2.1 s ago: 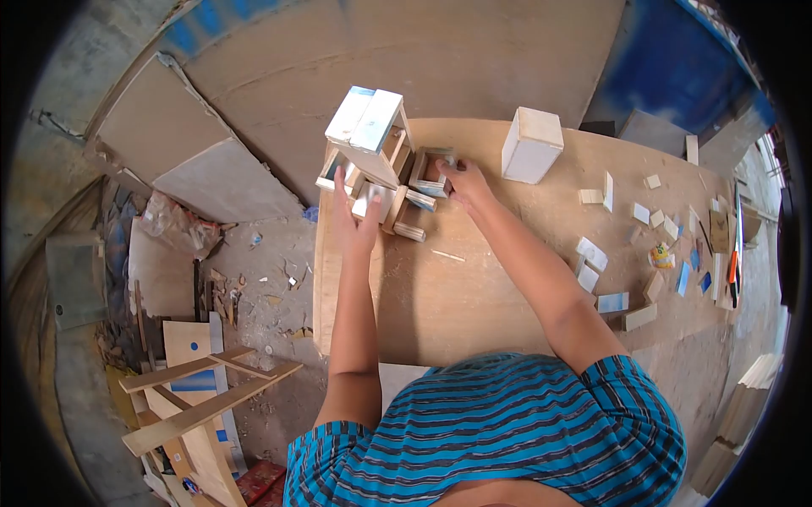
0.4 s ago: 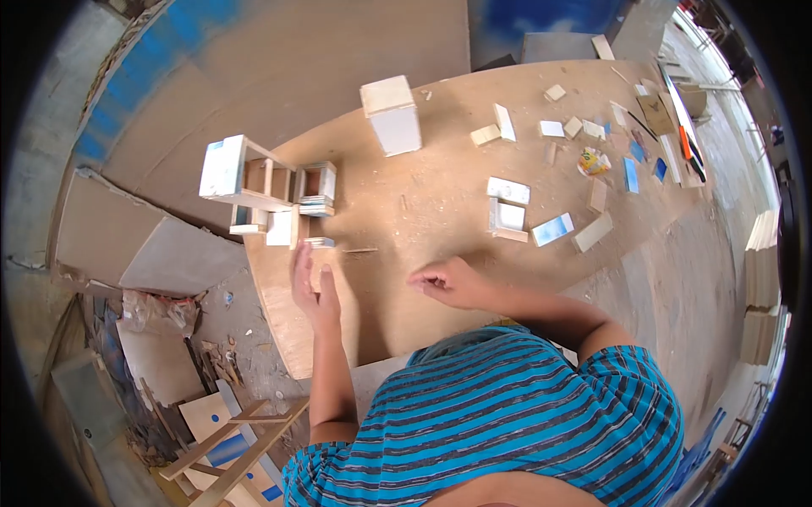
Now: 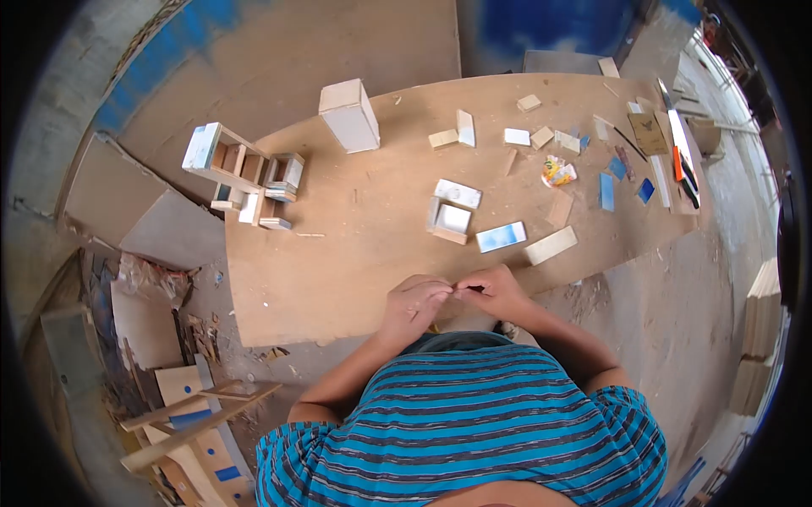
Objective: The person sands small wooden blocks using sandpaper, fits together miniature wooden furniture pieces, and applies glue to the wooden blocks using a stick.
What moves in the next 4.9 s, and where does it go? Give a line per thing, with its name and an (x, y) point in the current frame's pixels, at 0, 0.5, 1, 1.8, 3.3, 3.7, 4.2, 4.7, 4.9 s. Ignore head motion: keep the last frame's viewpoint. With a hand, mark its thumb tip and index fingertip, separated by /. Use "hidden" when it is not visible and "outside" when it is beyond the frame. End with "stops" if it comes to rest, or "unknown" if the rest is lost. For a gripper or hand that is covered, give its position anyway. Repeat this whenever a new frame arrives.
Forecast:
long plain wooden block: (551, 245) (551, 245) (551, 245) (551, 245) (621, 224) (615, 216) (611, 221) (618, 222) (635, 212)
left hand: (442, 294)/(447, 291) (609, 320)/(608, 315) (631, 271)/(630, 266) (609, 249)/(612, 229) (639, 218)/(631, 217) (623, 232)/(616, 229) (625, 248)/(611, 232) (628, 233)/(623, 230) (634, 230)/(630, 232)
right hand: (459, 296)/(455, 290) (623, 287)/(620, 283) (647, 236)/(644, 230) (642, 207)/(648, 184) (633, 202)/(619, 204) (631, 207)/(621, 188) (628, 209)/(619, 204) (627, 212)/(619, 211) (643, 207)/(629, 207)

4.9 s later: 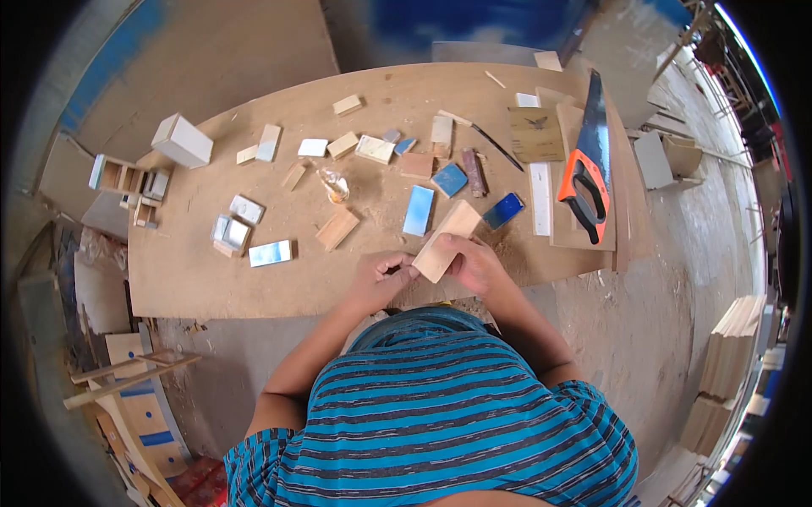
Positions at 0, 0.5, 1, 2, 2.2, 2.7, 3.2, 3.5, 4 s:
long plain wooden block: (447, 241) (534, 229) (489, 208) (413, 309) (418, 279) (421, 275) (421, 279) (442, 252) (420, 260)
reddish-brown sandpaper: (475, 172) (484, 165) (455, 240) (373, 325) (401, 293) (399, 290) stops
left hand: (415, 268)/(417, 268) (483, 179)/(475, 157) (448, 243)/(442, 203) (350, 326)/(363, 317) (374, 313)/(401, 305) (398, 316)/(401, 293) (399, 313)/(378, 275) (399, 313)/(370, 269) (395, 307)/(374, 258)
right hand: (446, 237)/(430, 233) (507, 245)/(511, 228) (466, 256)/(458, 219) (411, 332)/(403, 311) (438, 270)/(419, 265) (404, 292)/(415, 273) (406, 293)/(416, 278) (427, 255)/(439, 242) (403, 274)/(410, 264)

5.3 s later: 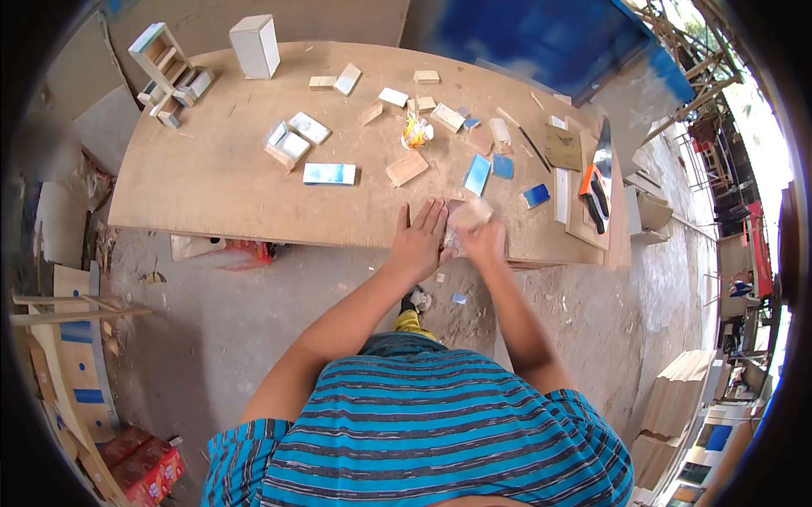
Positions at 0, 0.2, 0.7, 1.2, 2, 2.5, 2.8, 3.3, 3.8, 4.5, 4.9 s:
long plain wooden block: (472, 214) (477, 202) (467, 228) (484, 215) (466, 222) (510, 190) stops
blue and white painted wooden block: (330, 174) (330, 174) (330, 174) (330, 174) (330, 174) (330, 174) (319, 173) (457, 212) (461, 219) (463, 220) (470, 213)
right hand: (456, 227)/(467, 224) (464, 216)/(477, 211) (454, 242)/(465, 233) (474, 226)/(479, 214) (469, 233)/(478, 225) (468, 170)/(476, 152) (331, 185)/(326, 163) (453, 210)/(438, 193) (471, 220)/(466, 184) (456, 227)/(463, 212) (462, 220)/(473, 203)

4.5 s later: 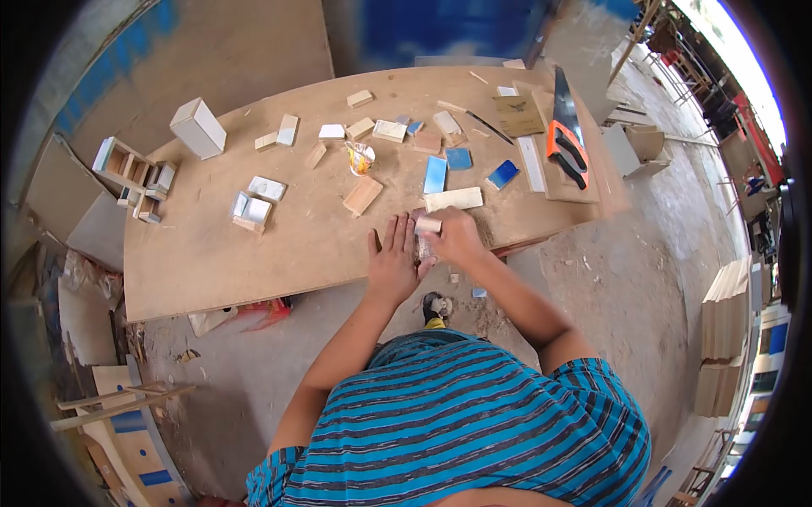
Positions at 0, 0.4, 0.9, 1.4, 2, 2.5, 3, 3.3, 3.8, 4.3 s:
blue and white painted wooden block: (428, 227) (433, 218) (436, 205) (441, 229) (443, 223) (433, 222) (434, 215) (440, 232) (432, 209) (436, 206)
right hand: (422, 236)/(426, 219) (427, 227)/(434, 207) (427, 218)/(435, 201) (432, 243)/(442, 229) (459, 227)/(460, 210) (431, 234)/(440, 224) (431, 227)/(437, 211) (435, 237)/(443, 222) (434, 222)/(438, 203) (437, 229)/(445, 212)

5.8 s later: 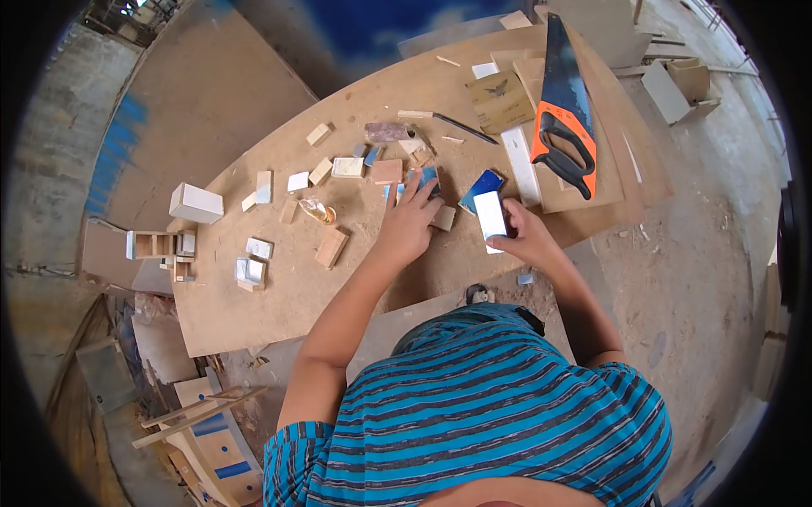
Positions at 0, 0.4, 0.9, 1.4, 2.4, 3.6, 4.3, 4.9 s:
long plain wooden block: (436, 214) (394, 255) (367, 271) (365, 275) (369, 283) (373, 285) (357, 293) (355, 292)
blue and white painted wooden block: (491, 221) (450, 227) (402, 259) (397, 261) (397, 253) (398, 250) (363, 252) (358, 249)
left hand: (426, 230)/(440, 198) (380, 231)/(404, 228) (370, 274)/(367, 260) (369, 276)/(359, 286) (365, 269)/(360, 283) (367, 269)/(363, 260) (339, 278)/(341, 273) (338, 275)/(340, 264)
right hand: (490, 243)/(493, 208) (460, 238)/(453, 213) (409, 271)/(402, 256) (405, 272)/(399, 257) (404, 263)/(399, 246) (426, 266)/(408, 231) (385, 250)/(375, 239) (373, 247)/(363, 234)

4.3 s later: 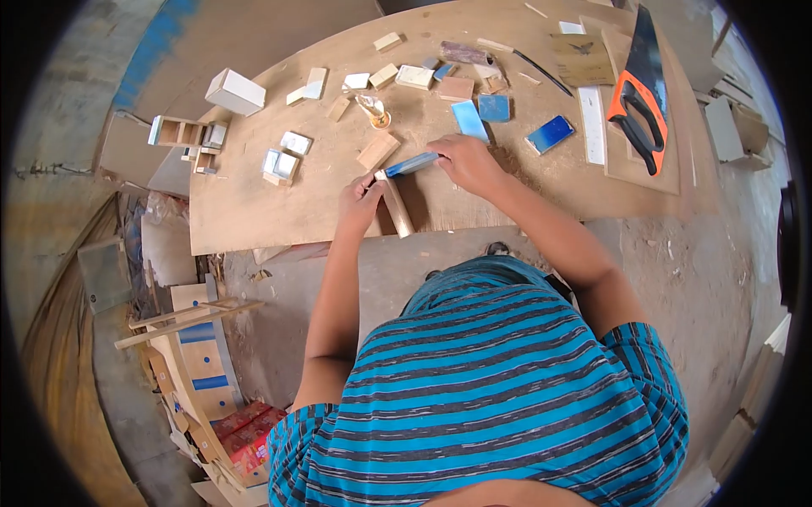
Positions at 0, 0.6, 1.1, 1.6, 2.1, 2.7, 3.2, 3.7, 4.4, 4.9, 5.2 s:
long plain wooden block: (395, 205) (393, 202) (396, 202) (397, 203) (397, 201) (386, 205) (332, 201) (318, 177) stops
blue and white painted wooden block: (412, 164) (407, 160) (405, 159) (404, 160) (405, 160) (411, 153) (437, 149) stops
left hand: (379, 185)/(381, 182) (380, 181)/(383, 171) (380, 180)/(384, 170) (379, 181)/(383, 171) (380, 181)/(385, 170) (383, 192)/(380, 177) (331, 167)/(330, 158) (388, 132)/(364, 99) (384, 128)/(366, 109) stops
right hand: (439, 164)/(432, 150) (426, 159)/(419, 144) (432, 153)/(415, 122) (437, 153)/(423, 132) (539, 118)/(540, 114) (420, 158)/(408, 146) (375, 100)/(373, 78) (355, 97)/(363, 94) (371, 94)/(375, 95) stops

